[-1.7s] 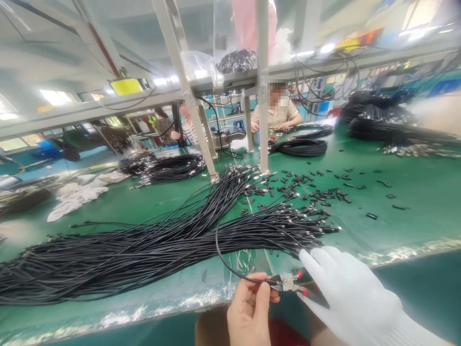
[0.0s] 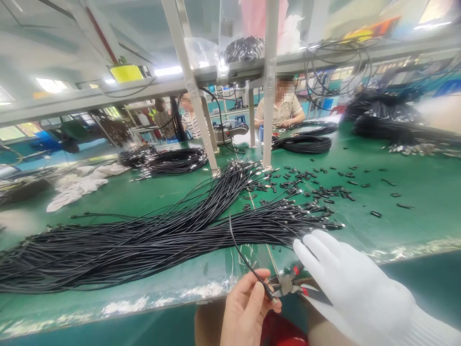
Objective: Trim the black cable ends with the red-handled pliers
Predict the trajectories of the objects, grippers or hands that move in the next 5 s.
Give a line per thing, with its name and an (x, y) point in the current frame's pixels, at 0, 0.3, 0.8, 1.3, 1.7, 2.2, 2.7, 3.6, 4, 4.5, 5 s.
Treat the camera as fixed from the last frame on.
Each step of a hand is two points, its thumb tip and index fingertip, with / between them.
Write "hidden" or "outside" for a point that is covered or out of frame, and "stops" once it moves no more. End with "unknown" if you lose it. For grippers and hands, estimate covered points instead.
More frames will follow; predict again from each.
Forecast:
red-handled cutting pliers: (295, 284) (297, 285) (295, 285) (293, 285) (293, 287) (295, 276) (293, 280) (287, 276) (285, 275) (287, 277) (296, 286)
black cable with connector: (234, 241) (240, 240) (241, 240) (240, 241) (240, 240) (226, 240) (224, 234) (222, 232) (221, 232) (221, 231) (229, 236)
left hand: (266, 281)/(268, 274) (270, 283)/(277, 280) (269, 285)/(276, 280) (267, 287)/(273, 281) (265, 288)/(273, 284) (256, 274)/(256, 269) (263, 273)/(258, 266) (256, 263)/(256, 263) (254, 262)/(254, 263) (252, 261)/(253, 264) (271, 276)/(267, 271)
right hand: (305, 274)/(299, 244) (303, 277)/(297, 244) (299, 276)/(294, 244) (307, 266)/(306, 265) (300, 269)/(311, 278) (304, 273)/(304, 263) (312, 281)/(305, 259) (296, 275)/(302, 271) (289, 273)/(302, 275) (293, 270)/(301, 277) (300, 284)/(313, 288)

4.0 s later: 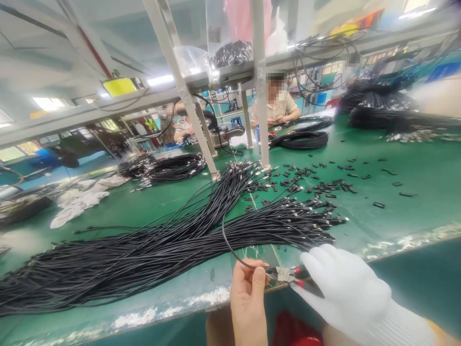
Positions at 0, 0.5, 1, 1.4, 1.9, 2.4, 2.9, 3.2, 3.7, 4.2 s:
red-handled cutting pliers: (292, 276) (294, 277) (305, 285) (302, 277) (301, 277) (297, 276) (298, 276) (307, 281) (316, 284) (315, 289)
black cable with connector: (225, 236) (224, 236) (232, 240) (226, 247) (225, 255) (224, 255) (225, 257) (223, 251) (248, 243) (253, 244)
left hand: (260, 265)/(260, 266) (257, 263)/(259, 266) (278, 277)/(273, 272) (267, 276)/(268, 269) (266, 273)/(269, 265) (263, 273)/(268, 259) (265, 275)/(268, 263) (265, 273)/(270, 269) (276, 272)/(281, 283) (278, 276)/(284, 292)
right hand: (296, 273)/(309, 275) (300, 270)/(308, 276) (309, 283)/(322, 287) (309, 276)/(319, 277) (309, 279)/(319, 280) (308, 268)/(317, 281) (311, 271)/(314, 278) (321, 274)/(323, 280) (323, 271)/(312, 257) (320, 283)/(315, 268)

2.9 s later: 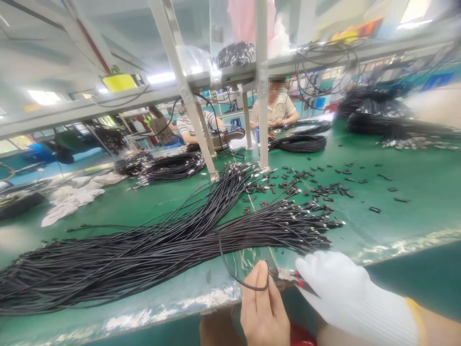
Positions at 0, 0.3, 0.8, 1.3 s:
red-handled cutting pliers: (295, 278) (304, 283) (313, 287) (311, 291)
black cable with connector: (222, 258) (221, 253) (246, 244) (251, 245)
left hand: (262, 277)/(265, 265) (262, 275)/(267, 271) (274, 274)/(278, 285) (276, 279)/(281, 295)
right hand: (308, 273)/(311, 281) (317, 276)/(320, 282) (320, 274)/(309, 259) (316, 286)/(312, 270)

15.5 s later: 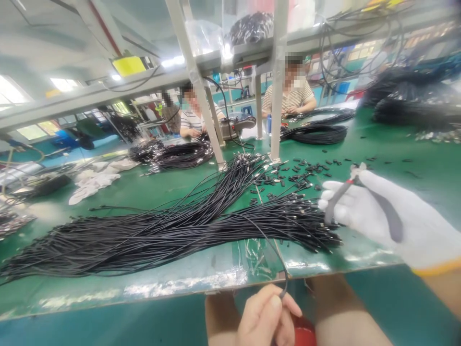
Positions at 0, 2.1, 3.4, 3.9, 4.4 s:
red-handled cutting pliers: (357, 190) (277, 340) hidden hidden (283, 335)
black cable with connector: (269, 240) (262, 254) hidden hidden (262, 248)
left hand: (281, 294)/(297, 319) (267, 313)/(265, 325) unknown
right hand: (368, 183)/(323, 188) (271, 312)/(268, 316) unknown

